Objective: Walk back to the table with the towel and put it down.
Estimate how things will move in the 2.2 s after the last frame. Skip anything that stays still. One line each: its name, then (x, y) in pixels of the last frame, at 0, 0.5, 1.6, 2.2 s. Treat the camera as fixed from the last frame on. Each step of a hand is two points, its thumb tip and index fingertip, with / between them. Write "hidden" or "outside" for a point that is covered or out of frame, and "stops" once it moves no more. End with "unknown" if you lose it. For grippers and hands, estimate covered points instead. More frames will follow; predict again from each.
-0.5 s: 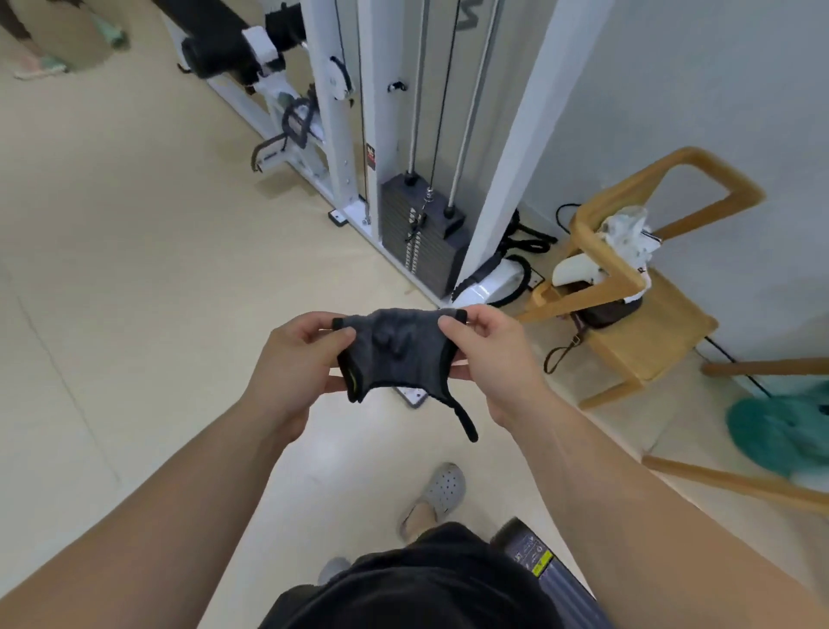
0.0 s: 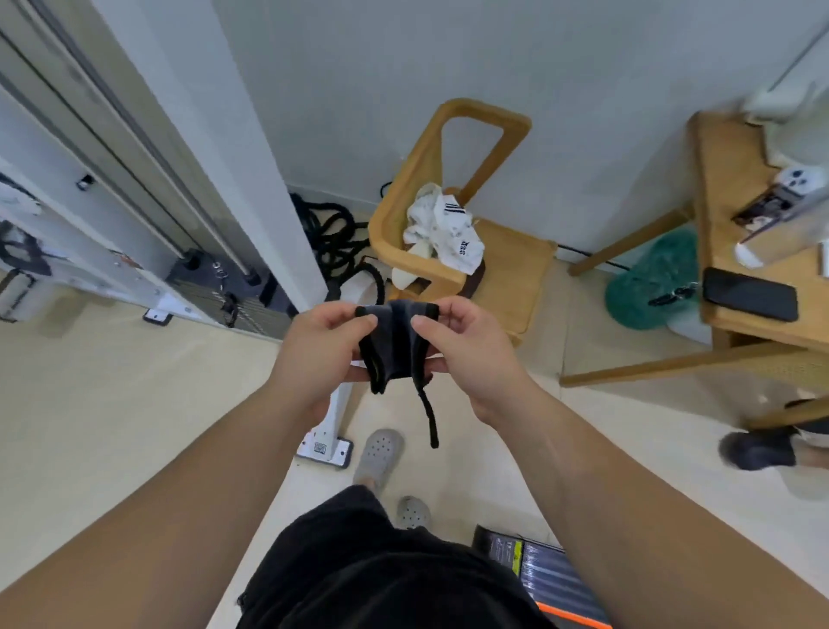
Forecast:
small dark gray towel: (398, 341) (567, 238) outside outside
left hand: (368, 321)/(379, 321) (583, 224)/(589, 217) outside outside
right hand: (417, 322)/(417, 322) (599, 253)/(585, 219) outside outside

